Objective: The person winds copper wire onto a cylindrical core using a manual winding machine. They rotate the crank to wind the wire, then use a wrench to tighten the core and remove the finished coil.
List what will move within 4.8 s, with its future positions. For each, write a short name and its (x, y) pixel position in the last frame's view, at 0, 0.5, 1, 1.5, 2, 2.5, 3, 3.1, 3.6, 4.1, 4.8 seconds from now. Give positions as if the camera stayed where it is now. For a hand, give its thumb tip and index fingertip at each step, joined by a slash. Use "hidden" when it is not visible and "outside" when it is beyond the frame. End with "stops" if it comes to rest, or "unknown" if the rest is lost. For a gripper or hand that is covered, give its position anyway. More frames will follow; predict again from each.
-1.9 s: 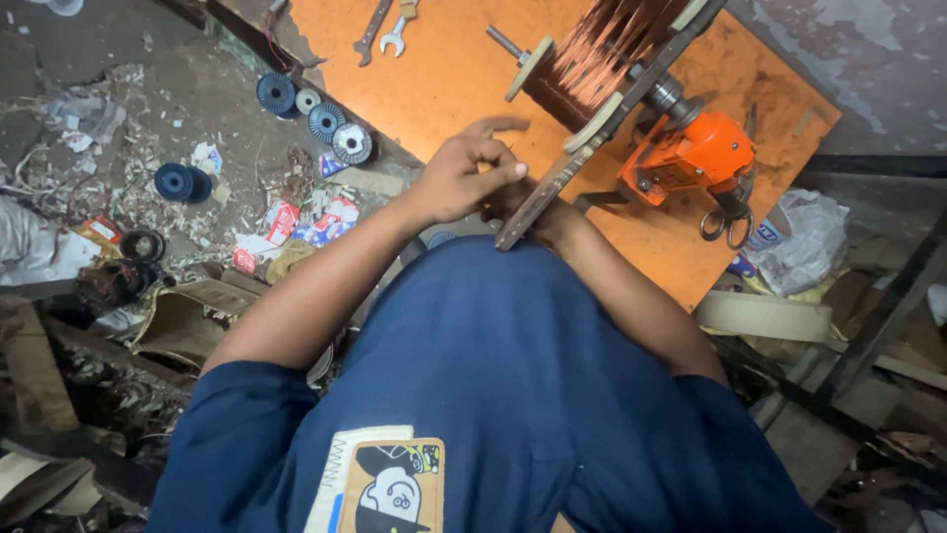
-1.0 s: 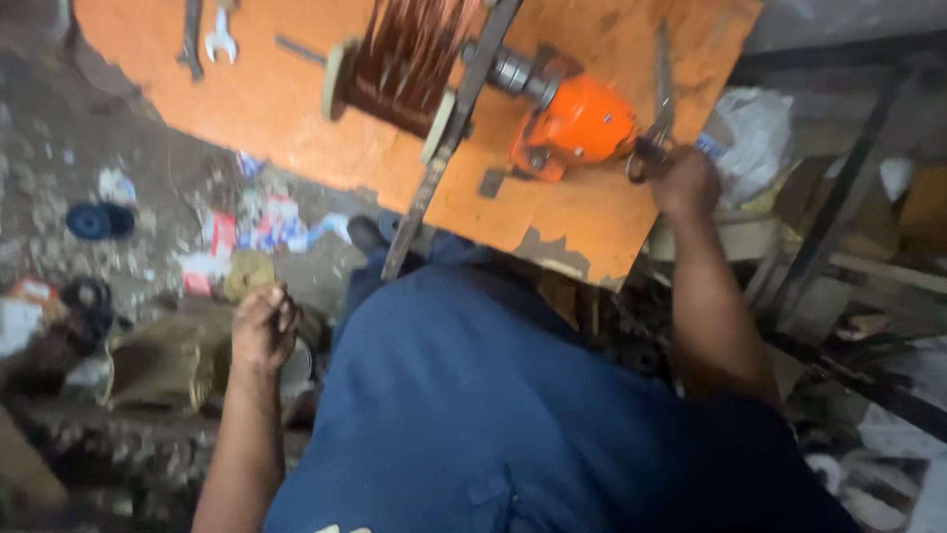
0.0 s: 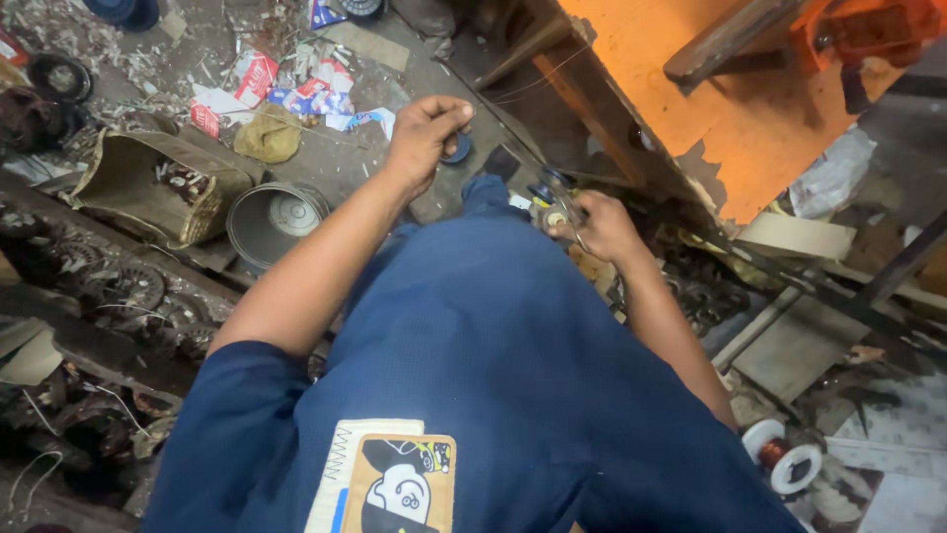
large metal scissors: (550, 178) (527, 160) (677, 192) (737, 197) stops
copper wire coil: outside outside outside outside outside outside outside outside outside (776, 37) (845, 87)
metal winding arm with two cream spools: (732, 37) (732, 37) (732, 37) (732, 37) (732, 37) (732, 37) (732, 37) (732, 37) (732, 37) (783, 94) (905, 159)
thin piece of copper wire: (496, 101) (481, 113) (482, 187) (636, 222) (659, 200) (680, 180) (699, 160) (686, 166) (701, 149) hidden hidden
left hand: (466, 112)/(468, 114) (476, 116)/(476, 116) (476, 184)/(477, 183) (644, 219)/(641, 221) (600, 188)/(635, 159) (710, 132)/(711, 135) (702, 177)/(696, 157) (693, 163)/(684, 162) (707, 158)/(708, 148) (620, 189)/(642, 163) (587, 220)/(578, 192)
right hand: (555, 232)/(575, 209) (527, 217)/(552, 198) (639, 213)/(638, 233) (622, 210)/(607, 196) (740, 203)/(731, 212) (706, 161)/(702, 158) (696, 165)/(689, 157) (688, 170)/(679, 165) (694, 166)/(683, 162) (677, 204)/(684, 199) (448, 256)/(443, 251)

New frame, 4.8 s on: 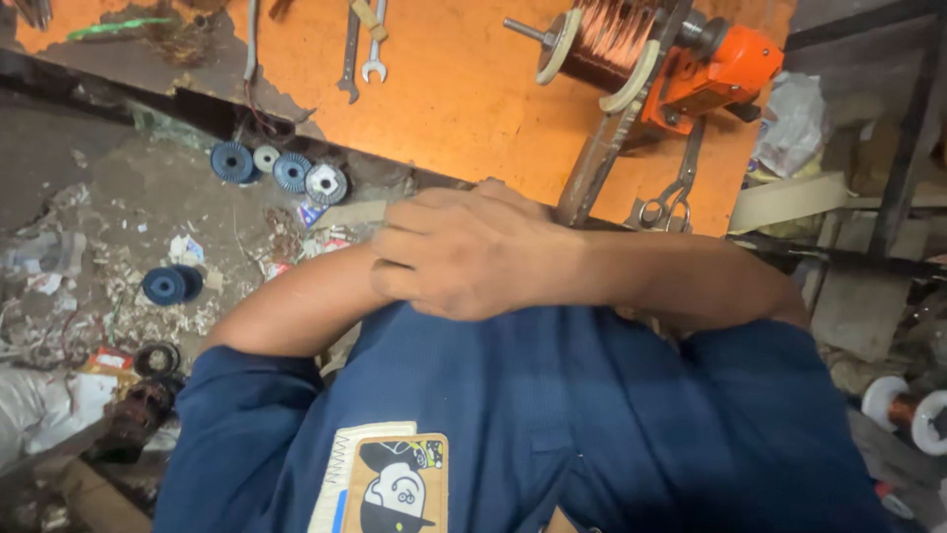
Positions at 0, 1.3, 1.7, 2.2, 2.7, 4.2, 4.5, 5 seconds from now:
dark open-end wrench: (351, 49) (351, 49) (351, 49) (351, 49) (351, 49) (351, 49) (341, 31) (416, 97)
shiny silver open-end wrench: (377, 36) (377, 36) (377, 36) (377, 36) (377, 36) (377, 36) (366, 13) (439, 95)
thin piece of copper wire: hidden (541, 150) (545, 102) (542, 103) hidden hidden hidden hidden
left hand: (542, 222)/(524, 207) (533, 161)/(535, 158) (520, 141)/(556, 88) (529, 103)/(563, 94) (492, 68)/(550, 94) (444, 95)/(429, 62) (373, 75)/(350, 60) (437, 148)/(417, 130)
right hand: (421, 276)/(412, 270) (557, 118)/(543, 104) (551, 114)/(555, 114) (553, 116)/(555, 112) (567, 113)/(564, 109) (610, 182)/(626, 181) (613, 213)/(631, 209) (570, 209)/(575, 196)

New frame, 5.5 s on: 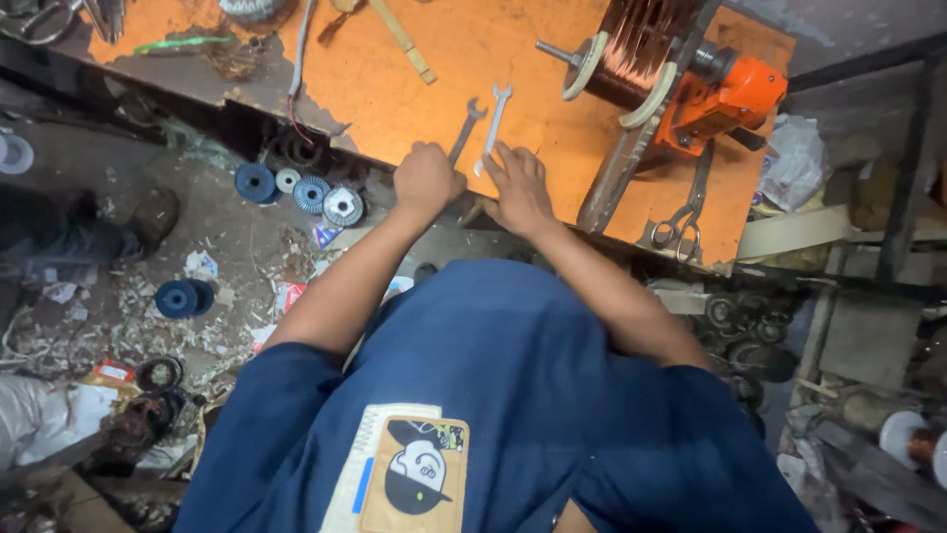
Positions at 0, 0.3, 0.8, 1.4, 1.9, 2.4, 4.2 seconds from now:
dark open-end wrench: (462, 141) (456, 145) (479, 127) (505, 127) (535, 120) (492, 118) (463, 146)
shiny silver open-end wrench: (493, 130) (520, 161) (635, 240) (668, 195) (640, 183) (651, 153) (646, 132)
metal winding arm with two cream spools: (684, 56) (684, 56) (684, 56) (684, 56) (684, 56) (684, 56) (607, 108)
left hand: (453, 175)/(438, 164) (455, 184)/(440, 178) (470, 170)/(474, 152) (499, 161)/(503, 117) (527, 151)/(531, 109) (486, 152)/(486, 116) (585, 86)/(587, 89)
right hand: (484, 204)/(486, 158) (520, 207)/(528, 198) (615, 262)/(614, 248) (634, 205)/(627, 189) (594, 201)/(605, 189) (631, 181)/(616, 181) (645, 187)/(649, 113)

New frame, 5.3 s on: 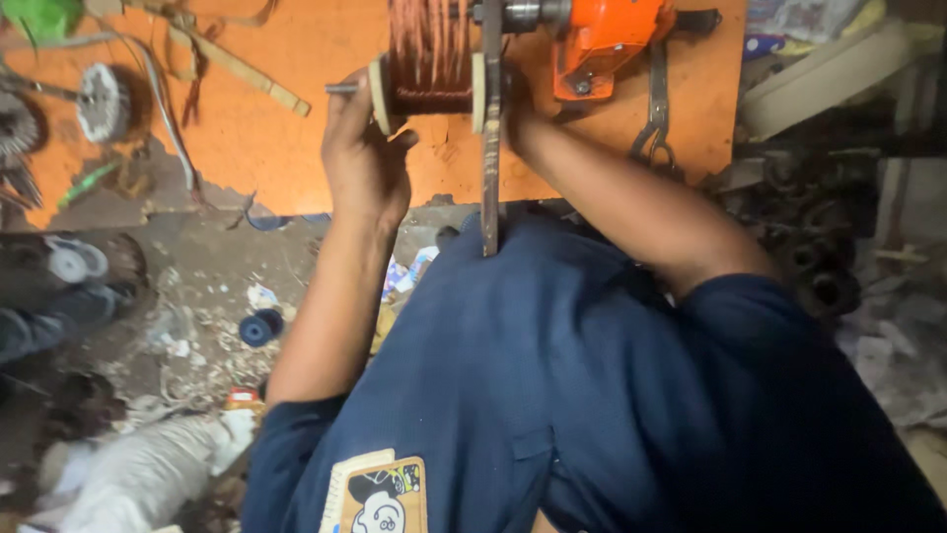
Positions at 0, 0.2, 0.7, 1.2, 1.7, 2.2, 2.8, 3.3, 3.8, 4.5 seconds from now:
shiny silver open-end wrench: (524, 122) (527, 121) (529, 138) (538, 157) (559, 69) (550, 130) (532, 91) (529, 88) (533, 80) (530, 88)
copper wire coil: (432, 44) (421, 28) (410, 8) (430, 24) (439, 26) (454, 37) (467, 9) (469, 13) (471, 15) (473, 24)
metal winding arm with two cream spools: (491, 30) (502, 2) outside outside (496, 6) (484, 22) (467, 29) (467, 34) (467, 28) (461, 38)
left hand: (360, 79)/(375, 68) (358, 85)/(366, 59) (362, 85)/(362, 56) (368, 89)/(377, 70) (372, 98)/(384, 86) (387, 92)/(398, 88) (402, 106)/(403, 88) (397, 90)/(410, 92) (398, 98)/(405, 83) (412, 116)/(374, 93)
right hand: (472, 75)/(469, 85) (511, 137)/(502, 124) (530, 190)/(532, 82) (527, 181)/(527, 64) (543, 61)/(532, 72) (541, 77)/(521, 88) (487, 110)/(486, 92) (484, 114)/(480, 81) (484, 104)/(483, 78) (481, 111)/(481, 85)

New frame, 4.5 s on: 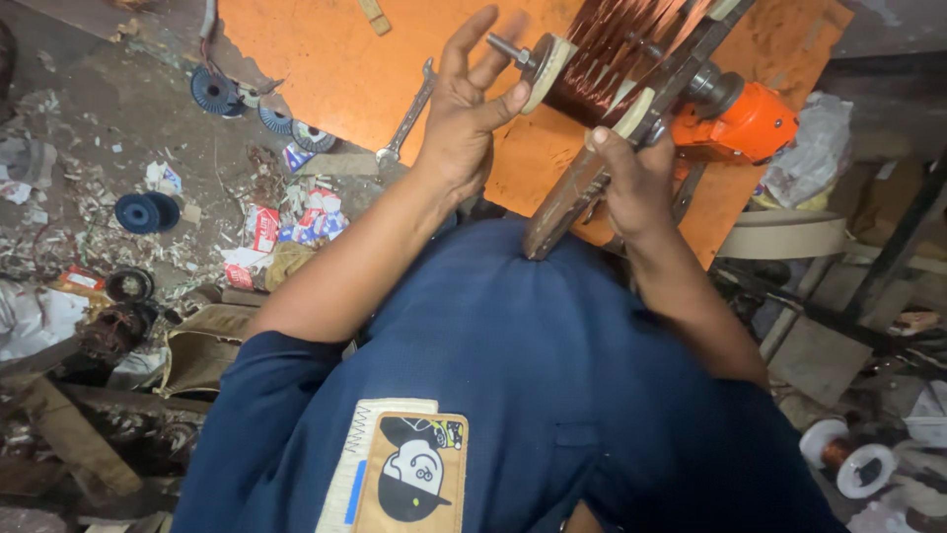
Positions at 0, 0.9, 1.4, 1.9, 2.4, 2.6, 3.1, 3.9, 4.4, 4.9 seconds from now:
shiny silver open-end wrench: (653, 135) (650, 139) (658, 152) (674, 178) (687, 178) (713, 158) (784, 99) (765, 97) (767, 86) (773, 73)
copper wire coil: (629, 47) (627, 45) (651, 38) (640, 17) (639, 31) (628, 51) (645, 33) (616, 49) (608, 43) (595, 40)
metal winding arm with two cream spools: (681, 74) (678, 77) (684, 92) (685, 79) (687, 86) (685, 108) (720, 55) (692, 67) (686, 86) (709, 83)
left hand: (523, 98)/(491, 54) (527, 94)/(461, 21) (492, 51)/(494, 51) (506, 53)/(509, 23) (529, 47)/(535, 19) (545, 42)/(551, 12) (557, 13)/(547, 2) (629, 66)/outside (595, 45)/outside (581, 65)/(574, 1)
right hand: (597, 131)/(605, 106) (598, 137)/(608, 105) (608, 144)/(614, 120) (643, 154)/(638, 122) (668, 138)/(662, 137) (669, 156)/(686, 117) (745, 71)/(789, 33) (705, 59)/(752, 51) (731, 60)/(768, 51) (749, 50)/(773, 48)

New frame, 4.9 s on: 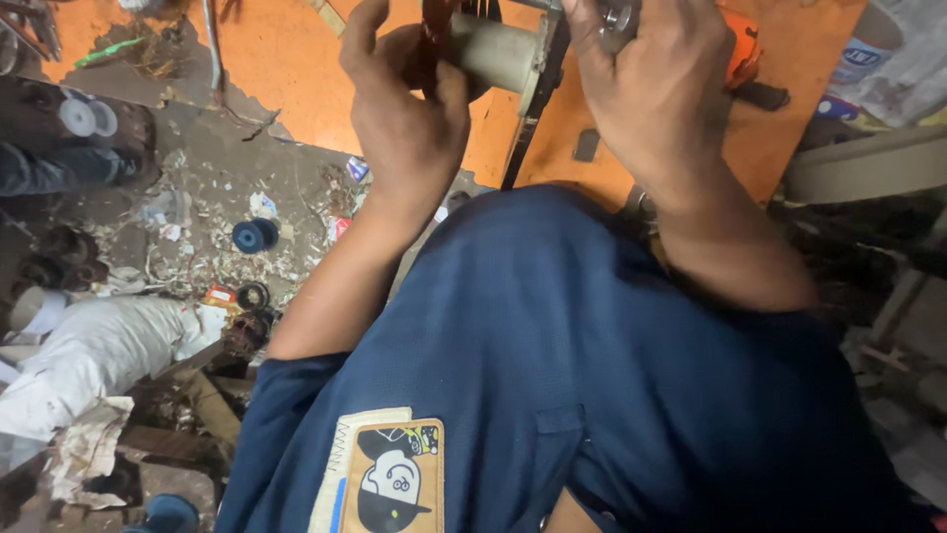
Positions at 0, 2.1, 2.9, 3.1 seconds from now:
shiny silver open-end wrench: (618, 19) (582, 46) (597, 39) (587, 51)
metal winding arm with two cream spools: (550, 52) (510, 75) (520, 79) (513, 57)
right hand: (577, 4)/outside (579, 18)/(620, 13) (587, 12)/(637, 2) (592, 17)/outside

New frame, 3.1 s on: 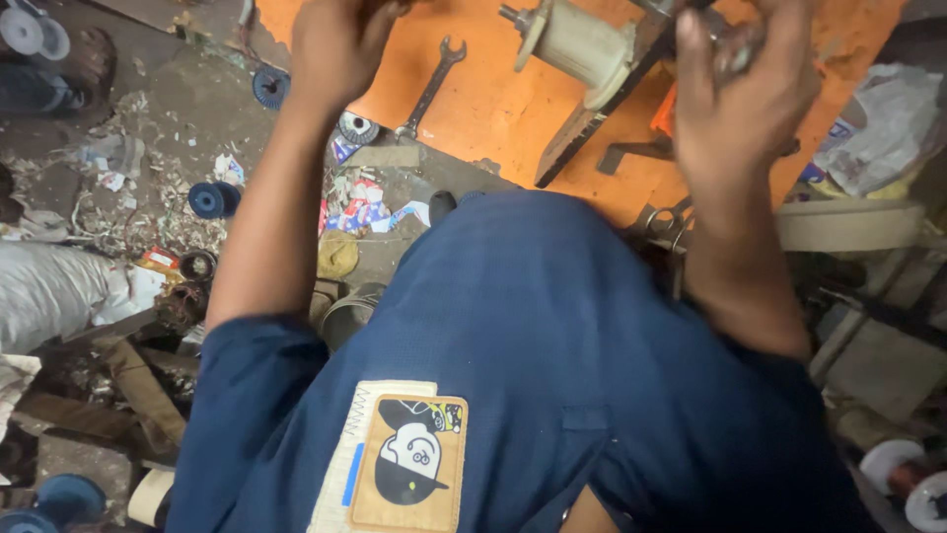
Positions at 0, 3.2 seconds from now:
shiny silver open-end wrench: (737, 53) (291, 185)
metal winding arm with two cream spools: (654, 44) (415, 120)
left hand: (388, 5)/outside (116, 130)/(124, 123)
right hand: (685, 31)/(731, 6) (521, 222)/(518, 228)

